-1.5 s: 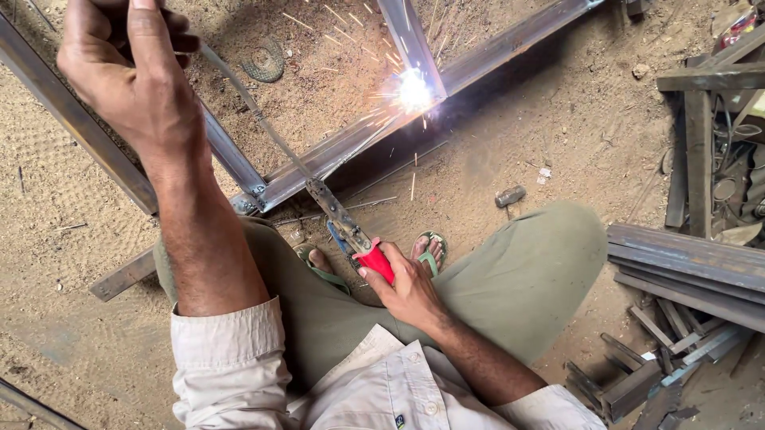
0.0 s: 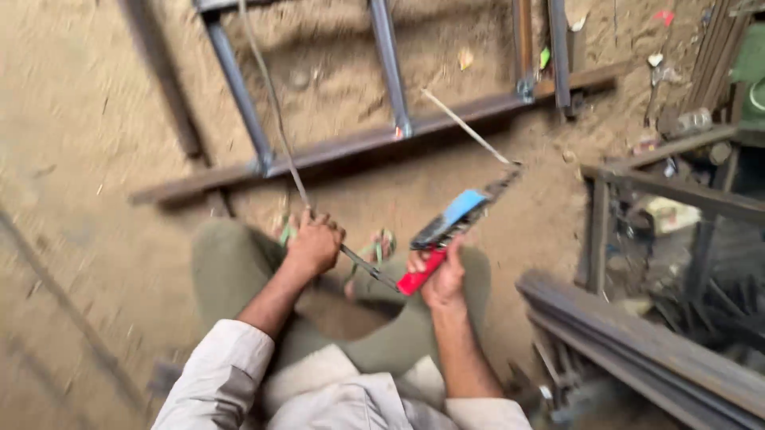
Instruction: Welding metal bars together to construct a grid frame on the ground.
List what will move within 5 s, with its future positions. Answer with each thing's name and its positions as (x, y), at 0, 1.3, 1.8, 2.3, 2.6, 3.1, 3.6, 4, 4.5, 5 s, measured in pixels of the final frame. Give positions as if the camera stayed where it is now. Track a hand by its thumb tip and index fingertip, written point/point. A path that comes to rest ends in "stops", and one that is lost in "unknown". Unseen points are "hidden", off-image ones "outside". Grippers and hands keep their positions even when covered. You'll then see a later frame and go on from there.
red and blue electrode holder with welding rod: (448, 233) hidden hidden hidden outside outside outside outside outside outside
gray welding cable: (299, 185) (286, 137) outside hidden hidden hidden outside outside outside outside
left hand: (333, 244)/(336, 236) outside unknown

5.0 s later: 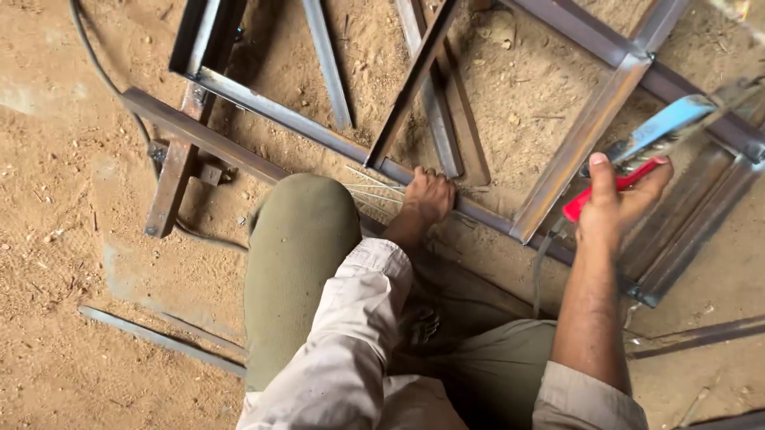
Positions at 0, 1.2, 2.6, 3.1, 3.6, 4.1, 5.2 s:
red and blue electrode holder with welding rod: (651, 146) (565, 162) (530, 136) (531, 135) stops
gray welding cable: (537, 275) (561, 299) stops
left hand: (451, 192)/(445, 186) (447, 191)/(437, 192) stops
right hand: (598, 159)/(652, 147) (541, 205)/(615, 169) (512, 191)/(568, 141) (511, 192)/(570, 142) stops

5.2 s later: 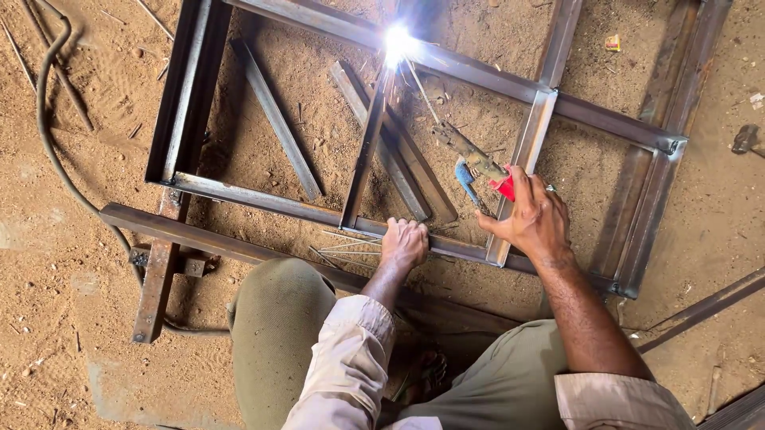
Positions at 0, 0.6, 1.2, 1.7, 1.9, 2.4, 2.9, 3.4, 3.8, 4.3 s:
red and blue electrode holder with welding rod: (483, 165) (483, 165) (484, 164) (488, 163) (490, 164) (499, 156) (504, 153) (505, 154) (509, 155) (518, 160)
gray welding cable: (543, 306) (542, 306) (543, 307) hidden hidden hidden (540, 286) (532, 287) stops
right hand: (481, 216)/(513, 162) (480, 218)/(514, 164) (480, 217)/(514, 163) (479, 213)/(517, 162) (479, 211)/(516, 162) (479, 207)/(523, 162) (484, 199)/(506, 170) (492, 191)/(506, 178) (497, 189)/(504, 179) (521, 178)/(508, 171)

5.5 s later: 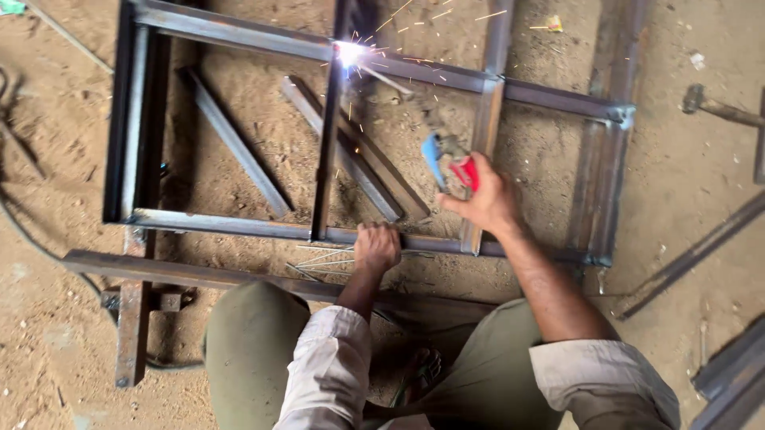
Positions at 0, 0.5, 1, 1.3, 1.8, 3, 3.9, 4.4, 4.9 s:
red and blue electrode holder with welding rod: (447, 153) (576, 148) (543, 195) stops
left hand: (397, 230)/(386, 244) (402, 234)/(385, 234) (406, 243)/(390, 233) (405, 241)/(390, 235) (398, 252)/(397, 231) (396, 253)/(395, 237) (399, 252)/(397, 239) (404, 249)/(397, 241) (395, 254)/(397, 241)
right hand: (438, 196)/(468, 154) (570, 185)/(574, 171) (562, 219)/(567, 205) (557, 215)/(564, 201) stops

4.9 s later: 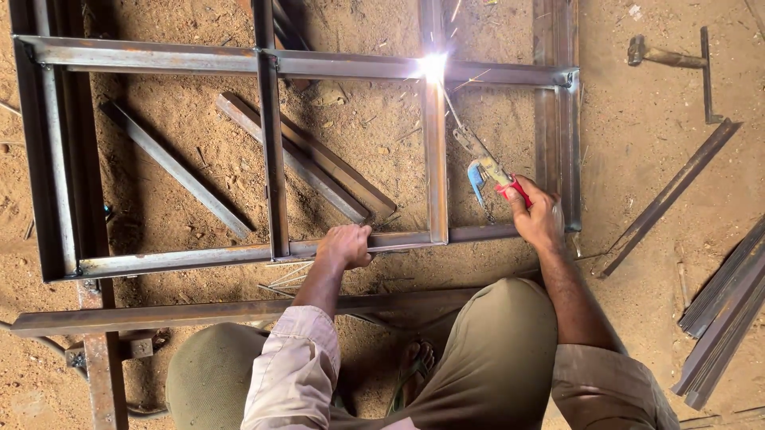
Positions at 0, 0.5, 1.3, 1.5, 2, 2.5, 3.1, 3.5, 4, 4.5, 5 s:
red and blue electrode holder with welding rod: (490, 168) (491, 170) (479, 166) (478, 182) (418, 169) (408, 175) (404, 170) (406, 167) (406, 166) (406, 167) (443, 215)
gray welding cable: hidden hidden hidden hidden (471, 282) (465, 287) (461, 281) (458, 276) (456, 273) (456, 274) (358, 324)
left hand: (361, 256)/(362, 242) (362, 257)/(364, 240) (365, 254)/(363, 242) (367, 251)/(364, 236) (378, 242)/(361, 237) (375, 247)/(360, 237) (370, 247)/(365, 232) (369, 249)/(368, 233) (368, 249)/(365, 236) (367, 253)/(371, 229) (373, 241)/(368, 239)
right hand: (509, 189)/(513, 174) (509, 188)/(514, 175) (497, 186)/(505, 176) (483, 191)/(489, 199) (431, 202)/(427, 187) (416, 197)/(414, 191) (412, 191)/(410, 191) (409, 191)/(411, 191) (411, 191)/(411, 190) (411, 192)/(414, 196) (426, 264)/(427, 238)

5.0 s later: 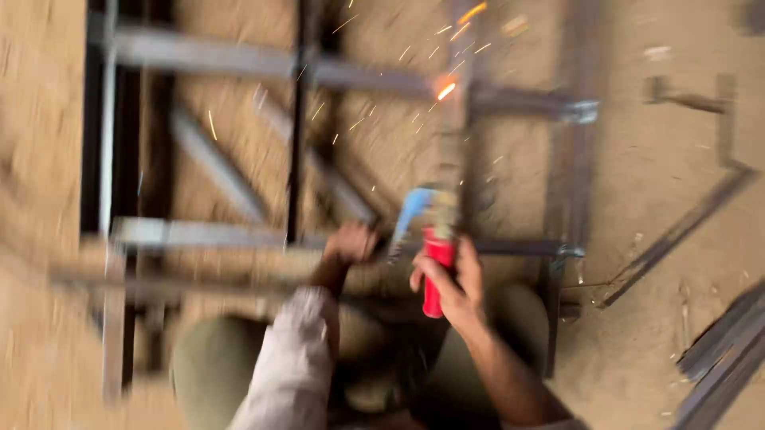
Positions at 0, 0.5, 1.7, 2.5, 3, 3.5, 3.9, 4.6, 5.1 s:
red and blue electrode holder with welding rod: (438, 221) (412, 308) (415, 195) (399, 203) (397, 203) (389, 202) stops
gray welding cable: (345, 316) (221, 358) (460, 271) (452, 269) (448, 269) (439, 265) (446, 270) stops
left hand: (373, 243)/(369, 240) (374, 239)/(373, 235) (388, 238)/(381, 244) (383, 243)/(382, 241) (385, 237)/(382, 244) stops
right hand: (415, 265)/(421, 241) (404, 360)/(395, 315) (461, 205)/(437, 180) (441, 213)/(422, 184) (435, 213)/(419, 185) (424, 212)/(408, 184) (431, 216)/(417, 188) stops

